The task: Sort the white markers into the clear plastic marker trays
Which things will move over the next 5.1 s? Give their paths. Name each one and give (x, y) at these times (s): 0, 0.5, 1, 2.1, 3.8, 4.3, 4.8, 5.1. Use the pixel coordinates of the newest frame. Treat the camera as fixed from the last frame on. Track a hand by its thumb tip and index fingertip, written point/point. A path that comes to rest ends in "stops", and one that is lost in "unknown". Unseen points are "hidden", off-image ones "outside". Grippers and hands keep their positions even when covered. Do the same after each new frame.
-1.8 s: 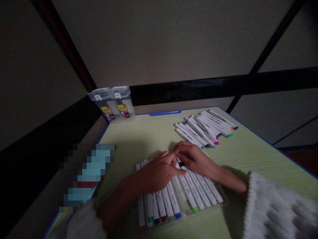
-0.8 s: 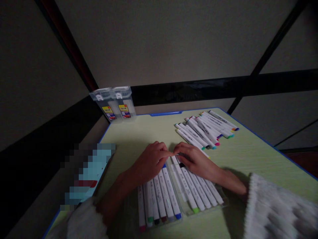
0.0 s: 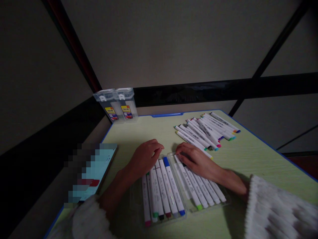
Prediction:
clear plastic hinged marker case: (181, 188) (181, 188) (181, 188) (181, 188) (181, 188) (181, 188) (177, 181) (174, 177)
white marker with lime green end: (188, 181) (188, 180) (187, 180) (187, 182) (177, 177) stops
white marker with mint green end: (154, 187) (154, 187) (154, 187) (157, 187) (159, 174) stops
left hand: (160, 149)/(164, 151) (159, 149)/(162, 153) (158, 149)/(161, 153) (146, 171)/(157, 174) (149, 162)/(146, 166) (150, 160)/(145, 166) unknown
right hand: (180, 155)/(177, 159) (179, 155)/(177, 155) (178, 158)/(175, 155) (183, 165)/(173, 157) (183, 152)/(175, 154) (186, 143)/(182, 146) stops

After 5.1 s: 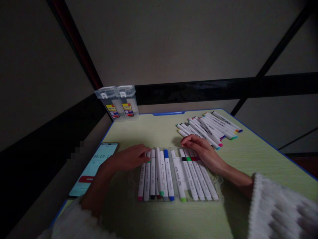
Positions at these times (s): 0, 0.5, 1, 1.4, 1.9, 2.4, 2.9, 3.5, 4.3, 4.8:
white marker with green band: (148, 175) (148, 175) (148, 175) (147, 175) (148, 175) (149, 175) (152, 173) (178, 170) (182, 173) (183, 174)
left hand: (150, 159)/(151, 160) (150, 156)/(150, 156) (150, 156)/(150, 154) (150, 155)/(149, 154) (151, 150)/(150, 151) (154, 150)/(153, 149) (155, 144)/(153, 144) (171, 146)/(166, 146) (172, 149)/(178, 147) (169, 152)/(178, 148)

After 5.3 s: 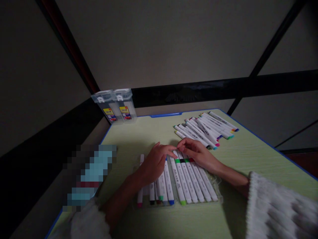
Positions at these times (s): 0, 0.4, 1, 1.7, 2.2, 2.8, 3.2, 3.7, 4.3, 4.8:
white marker with lime green end: (177, 178) (177, 178) (177, 178) (177, 178) (177, 178) (177, 178) (177, 177) (176, 175) (166, 172) (151, 174)
left hand: (166, 154)/(177, 157) (166, 156)/(178, 161) (167, 157)/(178, 161) (167, 157)/(178, 164) (165, 156)/(172, 154) (167, 157)/(173, 154) (165, 155)/(172, 153) (169, 152)/(170, 150) (162, 143)/(158, 145) (152, 145)/(149, 147)

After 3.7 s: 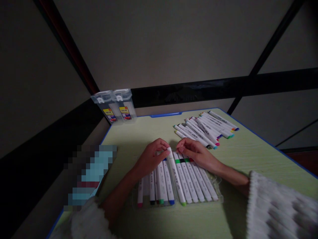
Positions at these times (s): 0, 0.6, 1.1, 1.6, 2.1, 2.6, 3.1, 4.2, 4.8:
white marker with lime green end: (176, 175) (165, 172) (151, 174) (154, 178) (155, 178) (156, 182) stops
left hand: (169, 152)/(170, 150) (162, 143)/(158, 145) (152, 145)/(149, 147) (153, 149)/(151, 153) (154, 149)/(153, 153) (160, 150)/(164, 154) stops

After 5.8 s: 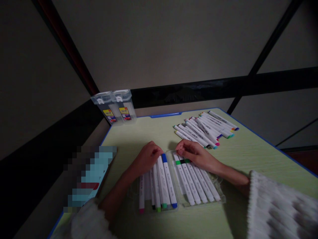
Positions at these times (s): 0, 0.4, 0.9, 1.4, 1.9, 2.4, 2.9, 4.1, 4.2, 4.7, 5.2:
white marker with blue cap: (169, 180) (169, 180) (169, 180) (169, 180) (170, 181) (169, 181) (169, 177) (178, 179) stops
left hand: (160, 151)/(163, 157) (158, 151)/(163, 156) (159, 152)/(162, 157) (160, 153)/(162, 158) (163, 154)/(161, 156) (165, 152)/(161, 152) (164, 148)/(163, 150) (167, 152)/(168, 154) (167, 152)/(169, 154) (168, 154)/(173, 154) (168, 155)/(173, 158)

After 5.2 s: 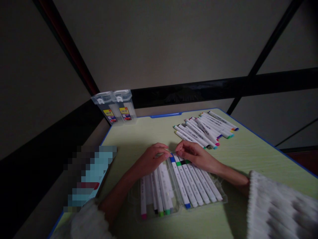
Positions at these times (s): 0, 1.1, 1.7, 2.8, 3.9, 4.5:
left hand: (168, 155)/(173, 158) (168, 158)/(173, 162) (167, 159)/(173, 162) (167, 159)/(173, 163) (167, 154)/(171, 158) (150, 153)/(151, 156)
right hand: (177, 152)/(177, 155) (177, 153)/(178, 155) (176, 175)/(184, 166) (175, 177)/(181, 170) (176, 178)/(181, 169) (178, 165)/(181, 168)

